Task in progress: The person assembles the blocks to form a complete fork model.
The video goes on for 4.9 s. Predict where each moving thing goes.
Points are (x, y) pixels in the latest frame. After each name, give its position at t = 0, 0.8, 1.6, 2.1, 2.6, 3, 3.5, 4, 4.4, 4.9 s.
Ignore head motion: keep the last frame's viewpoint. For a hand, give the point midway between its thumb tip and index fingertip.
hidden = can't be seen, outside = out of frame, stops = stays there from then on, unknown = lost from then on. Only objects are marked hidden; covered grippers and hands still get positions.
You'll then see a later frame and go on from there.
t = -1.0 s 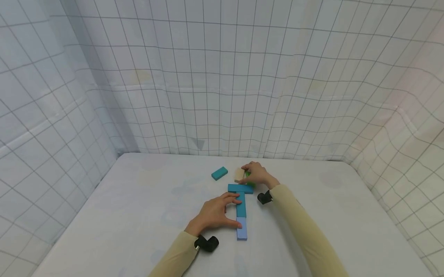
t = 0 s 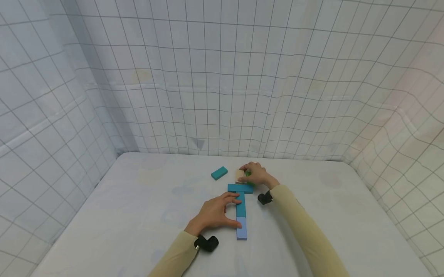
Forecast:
right hand: (232, 174) (232, 175) (232, 176) (232, 175) (224, 172) (229, 176) (234, 185) (235, 188) stops

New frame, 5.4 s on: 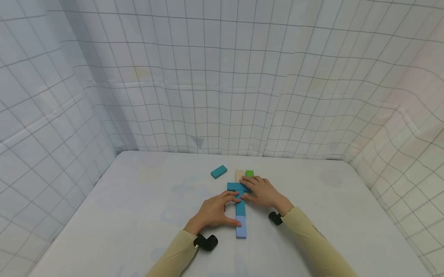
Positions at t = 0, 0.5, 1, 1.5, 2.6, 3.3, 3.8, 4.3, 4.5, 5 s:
short teal block: (219, 172) (219, 172) (219, 172) (219, 172) (220, 172) (226, 174) (228, 175) stops
left hand: (234, 212) (235, 211) (235, 211) (234, 207) (212, 169) (219, 169) (221, 170) stops

